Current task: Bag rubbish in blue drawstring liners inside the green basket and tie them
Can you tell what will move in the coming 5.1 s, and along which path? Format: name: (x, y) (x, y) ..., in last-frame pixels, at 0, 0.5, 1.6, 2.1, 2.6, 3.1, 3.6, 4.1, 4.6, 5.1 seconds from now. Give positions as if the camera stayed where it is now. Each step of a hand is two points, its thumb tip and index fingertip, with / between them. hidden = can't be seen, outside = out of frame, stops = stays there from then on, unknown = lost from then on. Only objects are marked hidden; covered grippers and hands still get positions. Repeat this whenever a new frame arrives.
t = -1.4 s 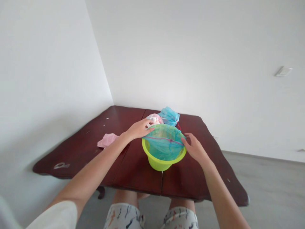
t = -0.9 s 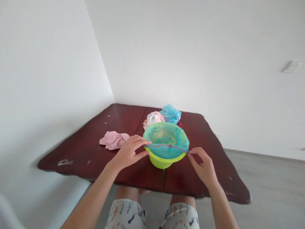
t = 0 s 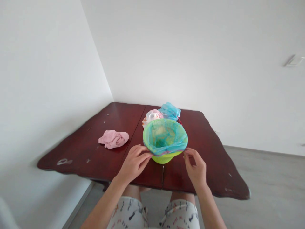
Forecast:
green plastic basket: (164, 144) (164, 144) (165, 146) (166, 150) (166, 142) (169, 145) stops
blue drawstring liner: (165, 137) (166, 136) (168, 146) (168, 150) (167, 144) (171, 145) stops
white and orange crumpled plastic bag: (153, 116) (153, 116) (153, 116) (153, 116) (153, 116) (153, 116) (153, 119) (153, 122) (126, 115) (167, 137)
left hand: (149, 157)/(153, 157) (155, 156)/(158, 149) (157, 162)/(155, 160) (165, 184)/(155, 165) (166, 161)/(157, 156) (151, 153)/(151, 147) unknown
right hand: (186, 155)/(184, 154) (187, 152)/(184, 151) (157, 146)/(160, 149) unknown

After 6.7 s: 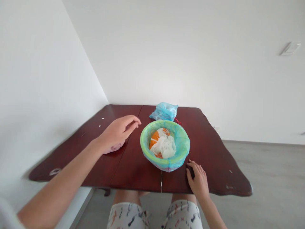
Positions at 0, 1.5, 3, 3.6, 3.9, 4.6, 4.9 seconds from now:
blue drawstring liner: (166, 146) (163, 141) (163, 133) (159, 141) (154, 142) (155, 145) (159, 143)
left hand: (137, 124)/(140, 126) (143, 152)/(142, 147) (130, 118)/(135, 118) (128, 146)/(131, 142) (119, 148)/(126, 146) (107, 148)/(114, 141) (123, 146)/(124, 146)
right hand: (189, 170)/(188, 165) (191, 155)/(190, 156) (193, 131)/(190, 125) (174, 139)/(174, 132) (172, 131)/(170, 126) (182, 133)/(179, 133) (201, 126)/(199, 132)

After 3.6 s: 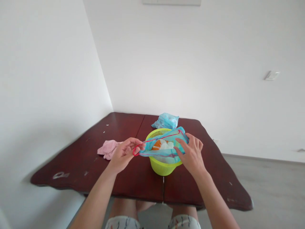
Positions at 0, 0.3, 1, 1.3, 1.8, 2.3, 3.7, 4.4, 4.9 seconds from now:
blue drawstring liner: (165, 146) (161, 147) (161, 149) (165, 148) (170, 147) (171, 151) (167, 164) (165, 157) (165, 164)
left hand: (140, 148)/(141, 145) (132, 149)/(138, 148) (123, 149)/(128, 143) (134, 149)/(134, 149) (115, 125)/(129, 128) (151, 134)/(152, 119) (171, 137)/(170, 151) (160, 129)/(165, 136) (163, 150)/(169, 151)
right hand: (177, 146)/(177, 140) (175, 139)/(173, 134) (184, 141)/(182, 141) (201, 134)/(199, 140) (209, 138)/(210, 151) (211, 145)/(201, 157) (175, 143)/(174, 144) (175, 147)/(176, 153) (170, 143)/(160, 151)

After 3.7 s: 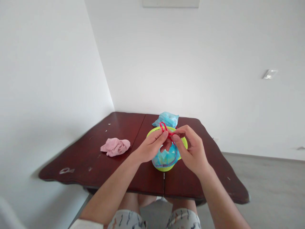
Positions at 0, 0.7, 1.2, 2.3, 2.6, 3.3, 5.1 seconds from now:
blue drawstring liner: (167, 154) (166, 150) (167, 156) (165, 145) (165, 144) (164, 144) (149, 106)
left hand: (171, 130)/(170, 144) (161, 124)/(165, 131) (163, 143)/(169, 144) (151, 142)/(154, 142) (153, 136)/(152, 124) (163, 155)/(161, 143) (151, 92)/(150, 91)
right hand: (175, 136)/(173, 137) (174, 141)/(175, 146) (170, 137)/(161, 145) (192, 137)/(190, 146) (174, 156)/(175, 165) (171, 153)/(168, 143) (193, 183)/(196, 172)

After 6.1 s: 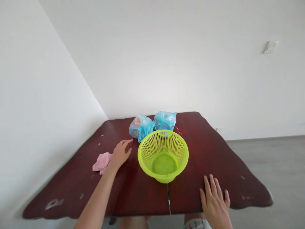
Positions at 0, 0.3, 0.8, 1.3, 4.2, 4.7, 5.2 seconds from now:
green plastic basket: (163, 156) (163, 156) (163, 156) (163, 156) (166, 158) (167, 162) (166, 156)
pink cloth: (103, 162) (109, 166) (120, 191) outside (158, 161) (154, 145) (90, 195)
left hand: (131, 149)/(132, 141) (117, 168)/(115, 162) (128, 193)/(127, 181) outside/(129, 210) (158, 178)/(146, 161) (151, 175)/(141, 152) unknown
right hand: (202, 191)/(204, 176) (203, 191)/(205, 175) (184, 209)/(179, 196) (141, 228)/(141, 203) (153, 153)/(155, 153) (156, 161)/(157, 152) (89, 224)/(87, 214)

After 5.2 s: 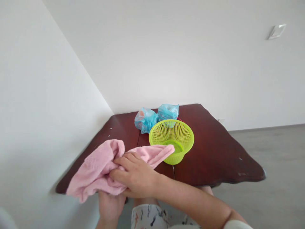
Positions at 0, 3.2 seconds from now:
pink cloth: (112, 169) (120, 147)

